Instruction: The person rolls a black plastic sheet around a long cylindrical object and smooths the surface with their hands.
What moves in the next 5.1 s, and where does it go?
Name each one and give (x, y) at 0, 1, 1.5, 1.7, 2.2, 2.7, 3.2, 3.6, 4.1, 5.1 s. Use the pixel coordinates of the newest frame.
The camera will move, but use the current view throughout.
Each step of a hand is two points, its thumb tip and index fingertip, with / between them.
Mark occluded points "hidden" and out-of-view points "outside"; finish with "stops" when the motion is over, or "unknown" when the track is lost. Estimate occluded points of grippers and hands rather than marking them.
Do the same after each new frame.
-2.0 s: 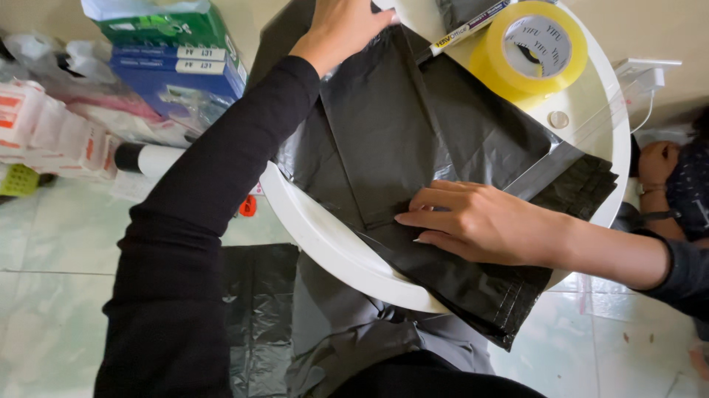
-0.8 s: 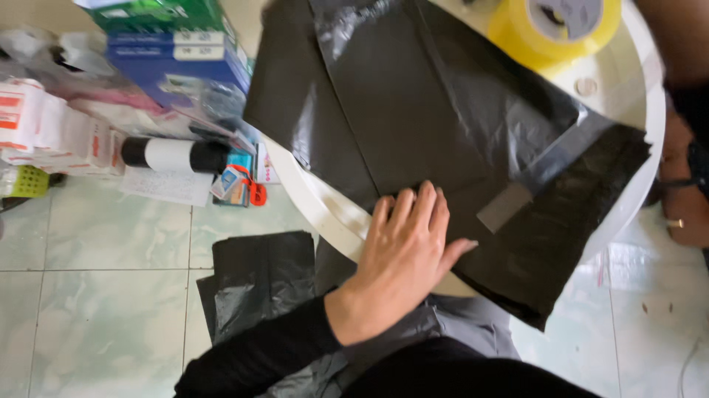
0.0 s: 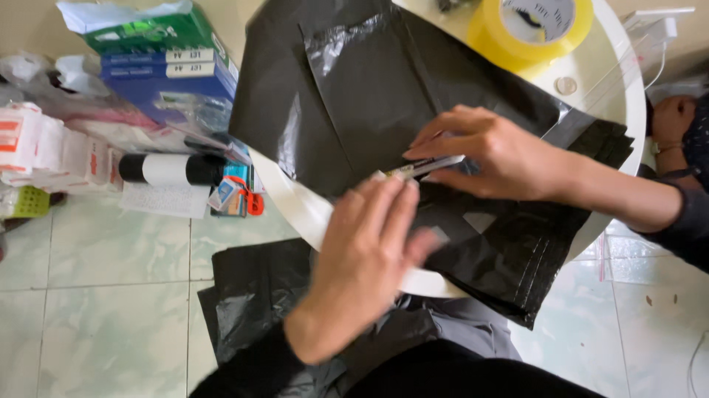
white marker pen with black cap: (427, 167) (425, 202) (422, 204) (424, 203) (435, 199) (445, 195) (438, 191) (434, 188) (441, 185) hidden
black plastic bag (first): (374, 99) (393, 133) (396, 131) (399, 133) (396, 128) (396, 125) (391, 120) stops
left hand: (436, 234)/(412, 185) (378, 157)/(380, 121) (379, 159)/(381, 122) (379, 158)/(381, 123) (429, 227)/(417, 210) (424, 191)/(413, 206) (418, 207)/(420, 194) (405, 190)/(414, 192) (424, 194)/(433, 192) (374, 152)/(384, 132)
right hand: (430, 181)/(407, 156) (450, 192)/(429, 194) (440, 201)/(435, 192) (446, 197)/(443, 196) (447, 196)/(448, 196) (460, 195)/(454, 189) (459, 187)/(449, 181) (456, 183)/(442, 179) (458, 184)/(443, 178) (457, 166)/(441, 165)

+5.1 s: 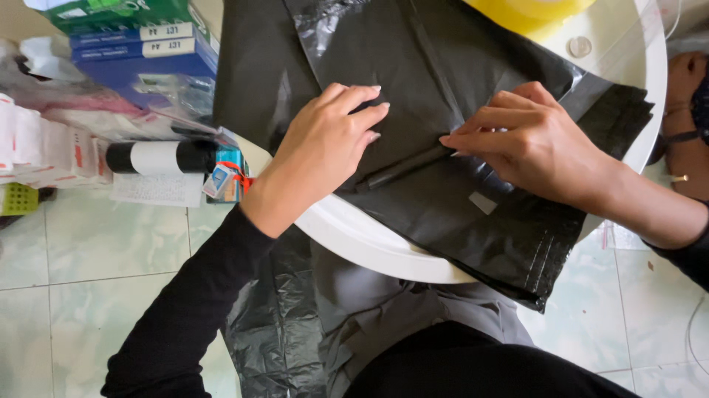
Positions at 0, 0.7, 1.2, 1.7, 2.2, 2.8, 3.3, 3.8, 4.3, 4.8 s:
black plastic bag (first): (388, 88) (387, 81) (377, 71) (377, 66) (372, 62) (362, 58) (348, 51) (359, 47) (361, 30) (352, 16)
left hand: (373, 130)/(383, 107) (395, 146)/(380, 99) (392, 145)/(383, 91) (375, 134)/(374, 122) (385, 138)/(379, 79) (311, 45)/(340, 28) (302, 48)/(335, 26) (336, 105)/(359, 70) (324, 80)/(348, 46) (324, 69)/(340, 19)
right hand: (464, 142)/(448, 141) (477, 125)/(439, 129) (422, 149)/(421, 100) (395, 163)/(415, 55) (394, 169)/(391, 87) (368, 150)/(371, 46) (354, 116)/(351, 14) (353, 110)/outside (359, 126)/(358, 20) (345, 85)/outside

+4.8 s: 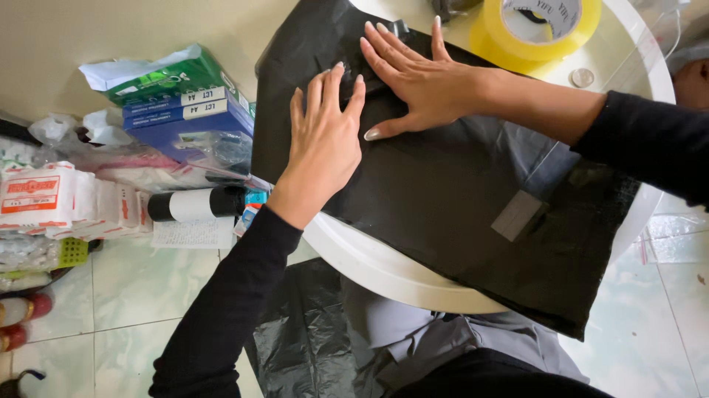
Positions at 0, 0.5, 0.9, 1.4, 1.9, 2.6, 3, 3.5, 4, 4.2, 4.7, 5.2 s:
black plastic bag (first): (370, 77) (362, 65) (369, 53) (363, 44) (365, 37) (360, 31) (423, 50) (515, 157) (498, 115) (500, 119) (489, 198) (490, 230)
left hand: (348, 122)/(359, 80) (325, 95)/(327, 31) (334, 94)/(354, 53) (345, 73)/(348, 30) (347, 50)/(344, 49) (348, 56)/outside (409, 64)/(352, 1) (530, 170)/(509, 148) (469, 111)/(463, 88) (454, 113)/(451, 93) (453, 207)/(435, 184) (457, 250)/(419, 232)
right hand: (368, 135)/(359, 39) (368, 126)/(363, 39) (363, 107)/(362, 15) (366, 89)/(361, 19) (371, 57)/(355, 3) (376, 42)/(366, 22) (440, 59)/(422, 68) (557, 165)/(486, 146) (566, 198)/(552, 88) (595, 186)/(584, 93) (576, 214)/(566, 171) (573, 255)/(563, 182)

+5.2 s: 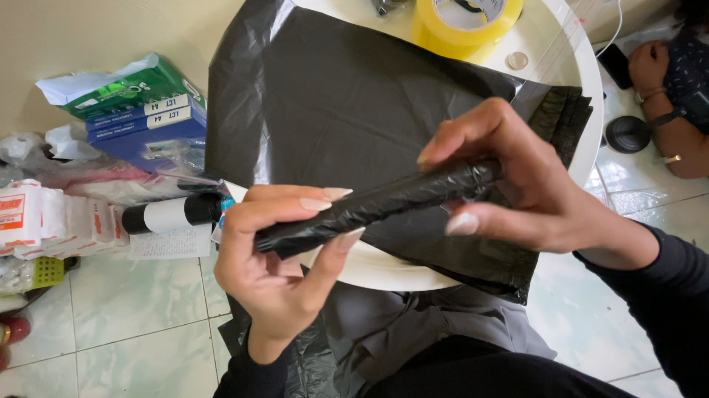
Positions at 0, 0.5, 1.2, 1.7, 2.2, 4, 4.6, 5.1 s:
black plastic bag (first): (379, 206) (381, 206) (377, 217) (366, 221) (387, 193) hidden outside outside
clear plastic ruler: (528, 99) (528, 99) (528, 99) (528, 99) (528, 99) (528, 99) (519, 111) (480, 54)
left hand: (352, 226)/(309, 212) (355, 272)/(315, 210) (355, 247)/(325, 220) (352, 248)/(327, 204) (345, 214)/(354, 190) (337, 227)/(350, 202) (284, 232)/(297, 215) (292, 237)/(305, 220)
right hand: (453, 223)/(443, 158) (464, 204)/(455, 170) (464, 209)/(447, 161) (438, 196)/(447, 179) (440, 196)/(438, 156) unknown

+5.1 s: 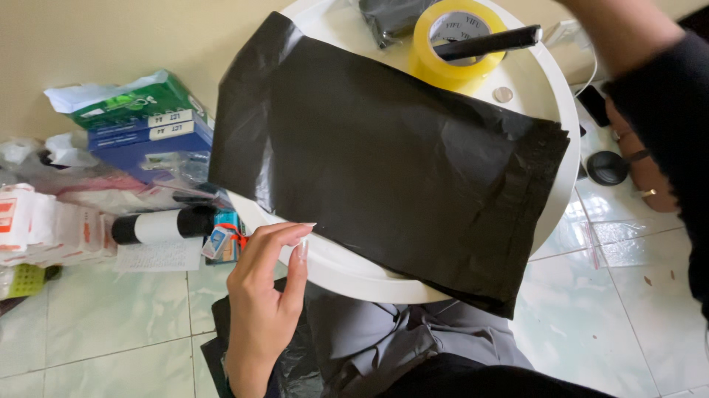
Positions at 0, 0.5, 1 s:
clear plastic ruler: (471, 88) (442, 44) (417, 7)
left hand: (297, 246)/(309, 231) (184, 153)/(193, 148) (225, 33)/(234, 69)

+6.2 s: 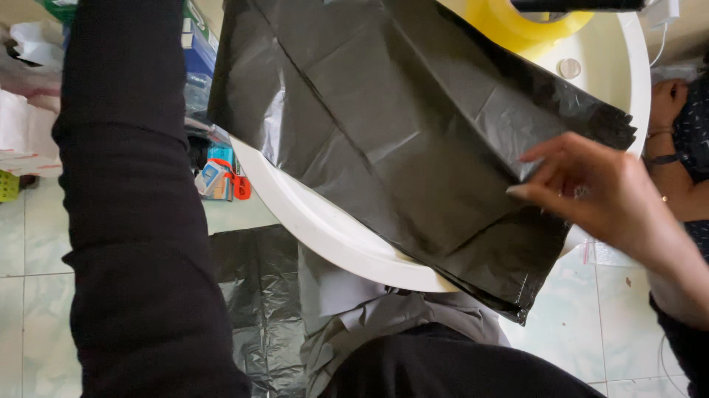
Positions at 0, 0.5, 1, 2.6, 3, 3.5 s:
black plastic bag (first): (576, 4) (576, 4) (576, 4) outside (494, 114) (455, 147)
black plastic bag (second): (404, 127) (401, 120) (416, 122) (408, 80) (443, 190) (413, 84)
right hand: (520, 198)/(522, 168) (471, 216)/(470, 208) (477, 201)/(480, 194) outside (568, 140)/(545, 103) (480, 174)/(493, 129)

